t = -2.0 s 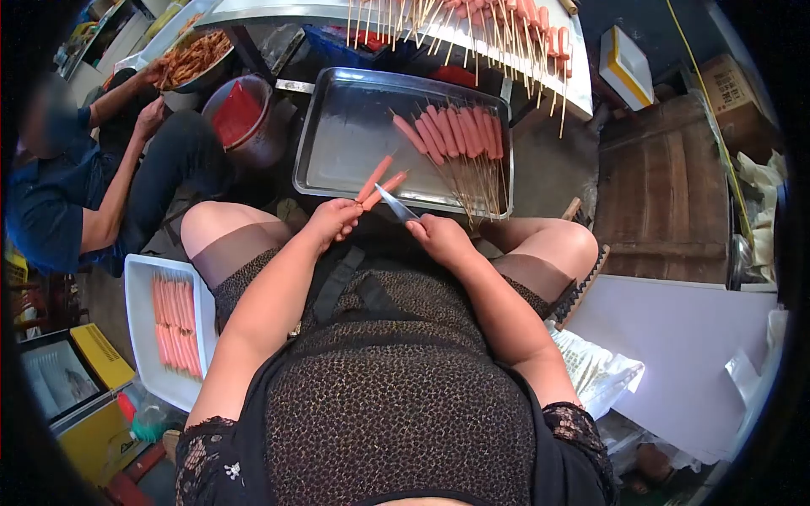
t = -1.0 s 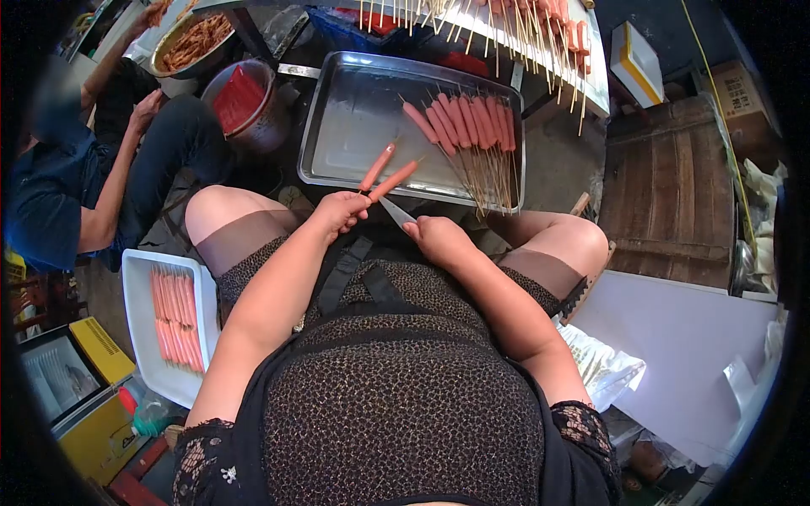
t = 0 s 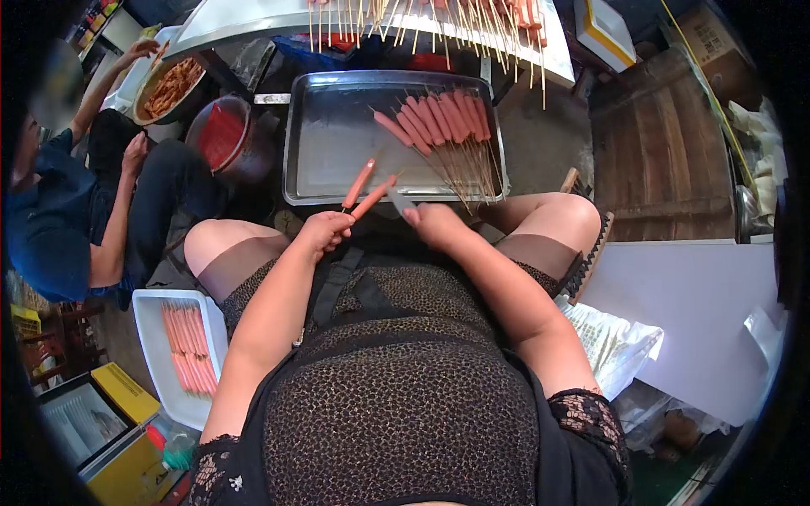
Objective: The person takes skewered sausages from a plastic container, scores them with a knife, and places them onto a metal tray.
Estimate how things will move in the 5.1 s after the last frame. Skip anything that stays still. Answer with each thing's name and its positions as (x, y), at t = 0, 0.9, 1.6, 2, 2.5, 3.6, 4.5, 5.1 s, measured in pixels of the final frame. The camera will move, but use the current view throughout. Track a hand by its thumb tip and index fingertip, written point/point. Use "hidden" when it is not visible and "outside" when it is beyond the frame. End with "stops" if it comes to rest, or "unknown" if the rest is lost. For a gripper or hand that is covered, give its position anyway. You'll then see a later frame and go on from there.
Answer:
knife with wooden handle: (404, 205) (402, 208) (385, 221) (386, 217) (384, 222) (395, 208) (413, 202) (417, 203)
right hand: (407, 213)/(419, 224) (408, 215)/(420, 225) (390, 229)/(406, 234) (392, 226)/(406, 231) (390, 232)/(405, 234) (397, 223)/(412, 229) (415, 209)/(426, 217) (421, 212)/(433, 218)

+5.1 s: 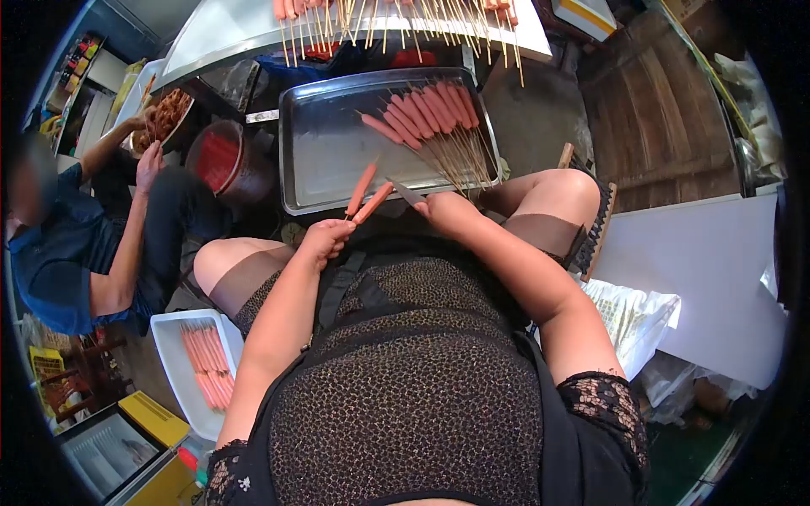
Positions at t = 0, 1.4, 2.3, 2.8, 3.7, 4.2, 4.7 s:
knife with wooden handle: (413, 197) hidden (388, 217) (385, 221) (395, 203) (399, 207) (423, 181)
pair of skewered sausages: (368, 196) (356, 184) (359, 185) (359, 185) stops

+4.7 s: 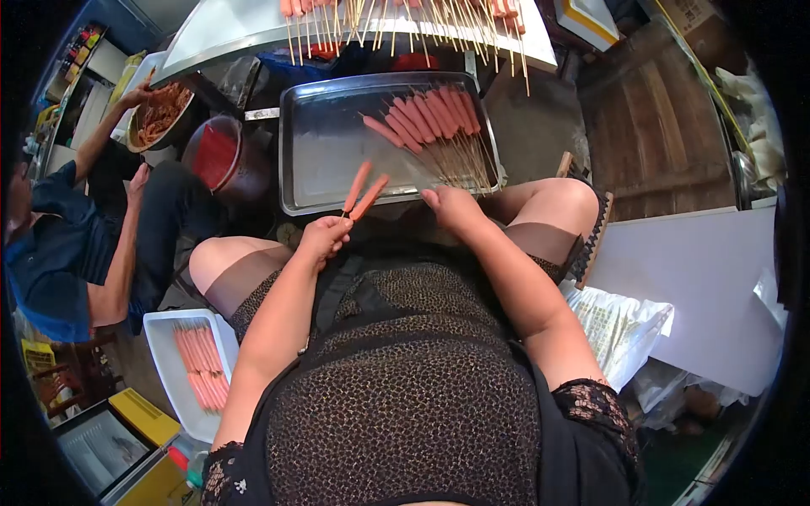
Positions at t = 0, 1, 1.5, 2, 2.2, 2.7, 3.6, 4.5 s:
knife with wooden handle: (424, 186) (384, 220) (384, 219) (394, 214) (400, 205) (411, 196) (387, 222) (401, 205)
right hand: (423, 194)/(435, 203) (392, 229)/(407, 232) (390, 224)/(404, 227) (398, 218)/(413, 224) (402, 214)/(416, 221) (413, 209)/(426, 217) (392, 228)/(407, 231) (402, 214)/(416, 222)

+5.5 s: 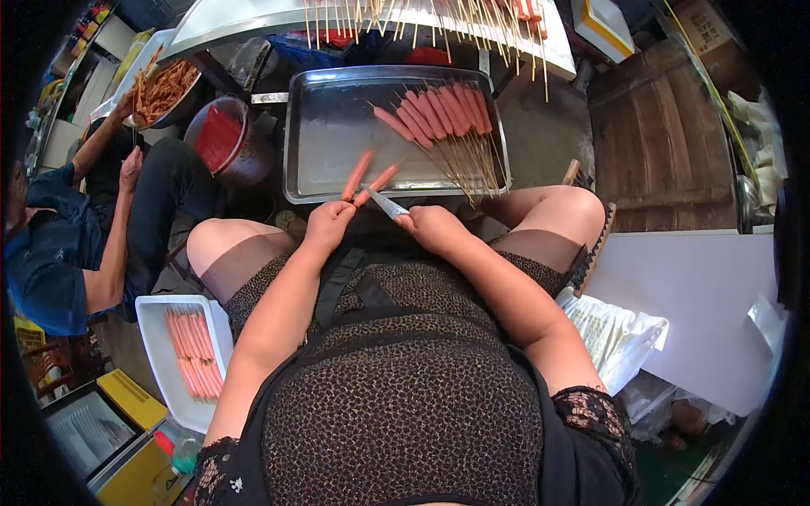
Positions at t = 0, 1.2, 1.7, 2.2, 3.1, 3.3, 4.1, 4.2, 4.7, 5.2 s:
knife with wooden handle: (394, 210) (404, 207) (410, 205) (445, 167) (414, 181) (417, 179) (413, 191) (415, 190) (413, 192) (417, 185)
pair of skewered sausages: (367, 181) (371, 183) (371, 187) (366, 176) (181, 419) (208, 421) (224, 386) (222, 388) (226, 381) hidden
left hand: (353, 210)/(350, 210) (356, 213)/(352, 213) (355, 216)/(352, 217) (355, 209)/(354, 203) (158, 424)/(160, 427) (179, 388)/(177, 384) (213, 382)/(211, 383) (213, 385)/(212, 386) (228, 386)/(227, 387) (224, 381)/(226, 377)
right hand: (399, 221)/(413, 227) (407, 216)/(420, 224) (414, 210)/(427, 217) (445, 183)/(449, 190) (416, 191)/(430, 203) (423, 194)/(436, 202) (419, 202)/(436, 210) (421, 202)/(438, 208) (420, 205)/(438, 208) (424, 200)/(437, 205)

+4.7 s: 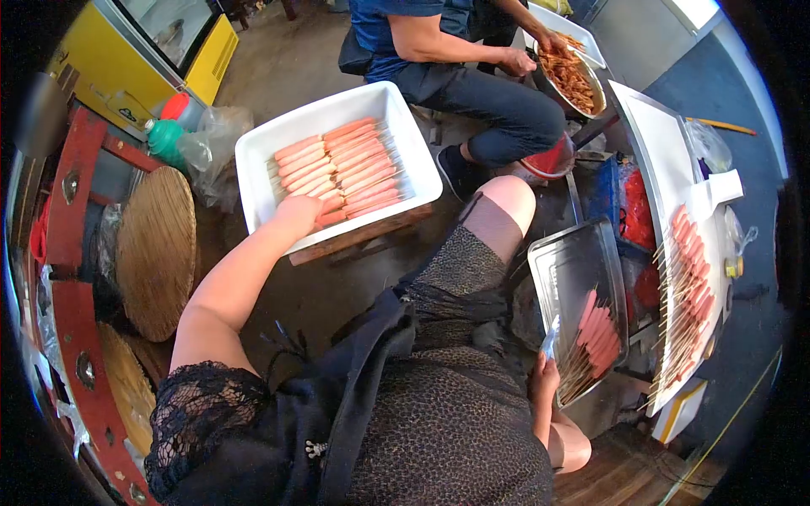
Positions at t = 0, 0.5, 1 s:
knife with wooden handle: (548, 345) (566, 354) (602, 403)
left hand: (321, 216)/(316, 213) (313, 202)/(314, 202) (594, 325)/(593, 320)
right hand: (541, 355)/(539, 367) (561, 365)/(553, 372) (606, 403)/(596, 400)

